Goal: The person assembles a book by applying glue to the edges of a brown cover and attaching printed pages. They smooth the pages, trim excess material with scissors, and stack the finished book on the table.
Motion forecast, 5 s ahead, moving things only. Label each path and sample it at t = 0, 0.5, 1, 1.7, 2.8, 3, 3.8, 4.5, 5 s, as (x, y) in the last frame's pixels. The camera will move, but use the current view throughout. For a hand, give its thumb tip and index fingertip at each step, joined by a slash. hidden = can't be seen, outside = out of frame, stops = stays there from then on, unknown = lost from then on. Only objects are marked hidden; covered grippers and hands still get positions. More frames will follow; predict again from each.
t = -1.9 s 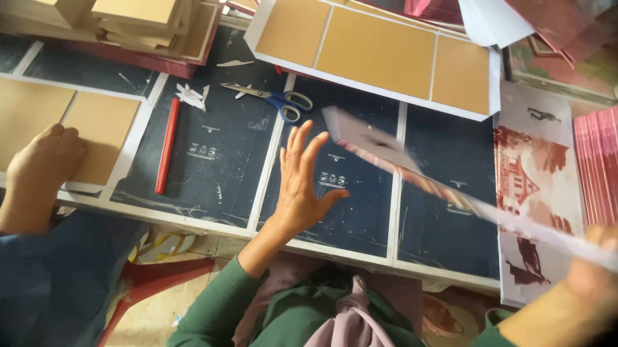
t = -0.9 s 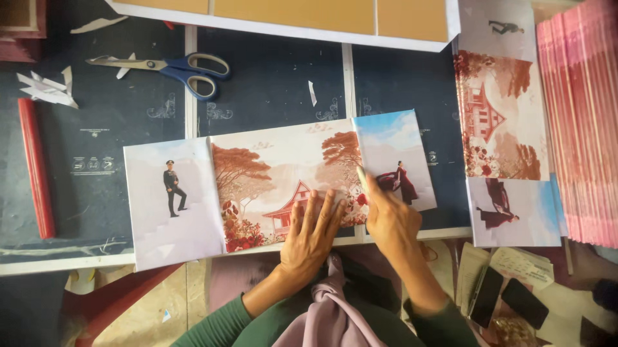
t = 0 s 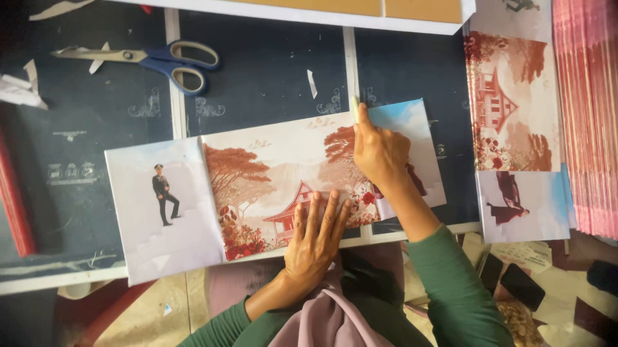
printed tri-fold cover with house picture: (285, 188) (285, 188) (285, 188) (285, 188) (296, 169) (292, 174) (303, 179) (364, 190) (182, 216)
pale green folding tool: (355, 111) (359, 126) (254, 228) (255, 237) (252, 245) (207, 169) (471, 115) (556, 187) (407, 152)
left hand: (338, 231)/(350, 206) (336, 248)/(344, 217) (228, 228)/(203, 199) (215, 240)/(198, 207) (273, 281)/(286, 258) (269, 280)/(283, 257) (148, 281)/(88, 256) (175, 242)/(174, 220) (168, 223)/(168, 214)
right hand: (359, 137)/(363, 114) (361, 148)/(361, 125) (265, 251)/(258, 217) (264, 257)/(254, 229) (274, 233)/(229, 251) (235, 167)/(188, 185) (445, 132)/(458, 127) (547, 165)/(547, 168) (379, 157)/(379, 156)

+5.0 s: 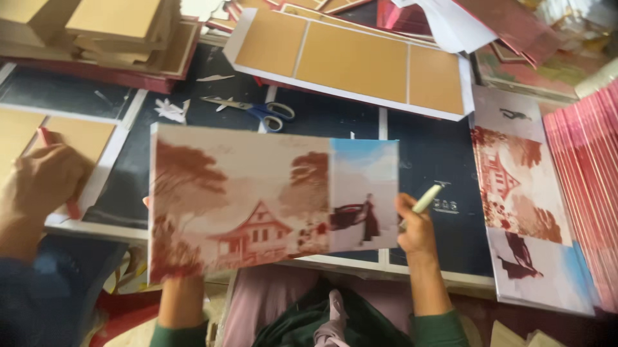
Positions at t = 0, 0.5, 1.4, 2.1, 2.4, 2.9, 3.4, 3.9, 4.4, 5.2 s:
printed tri-fold cover with house picture: (246, 202) (317, 213) (445, 86) outside outside hidden hidden hidden hidden hidden
pale green folding tool: (423, 203) (447, 194) (484, 163) (348, 102) (341, 105) (476, 253) (481, 294) (492, 278) (488, 233) (536, 285)
brown three-panel cover with white border: (352, 63) (352, 63) (352, 63) (348, 43) (350, 56) (325, 204) (339, 233) (336, 225) (330, 225) (330, 225)
left hand: (235, 206)/(237, 200) (109, 162)/(125, 147) (325, 203)/(323, 183) (286, 214)/(285, 207) (284, 212)/(281, 200) (261, 216)/(240, 197) (279, 268)/(268, 269) (385, 259)/(390, 240) (265, 204)/(259, 206) (435, 262)/(434, 260)
right hand: (399, 204)/(399, 205) (420, 196)/(414, 208) (472, 143)/(476, 152) (350, 110)/(364, 93) (362, 97)/(360, 107) (446, 256)/(465, 264) (445, 302)/(460, 307) (467, 280)/(469, 270) (479, 243)/(492, 235) (544, 304)/(542, 294)

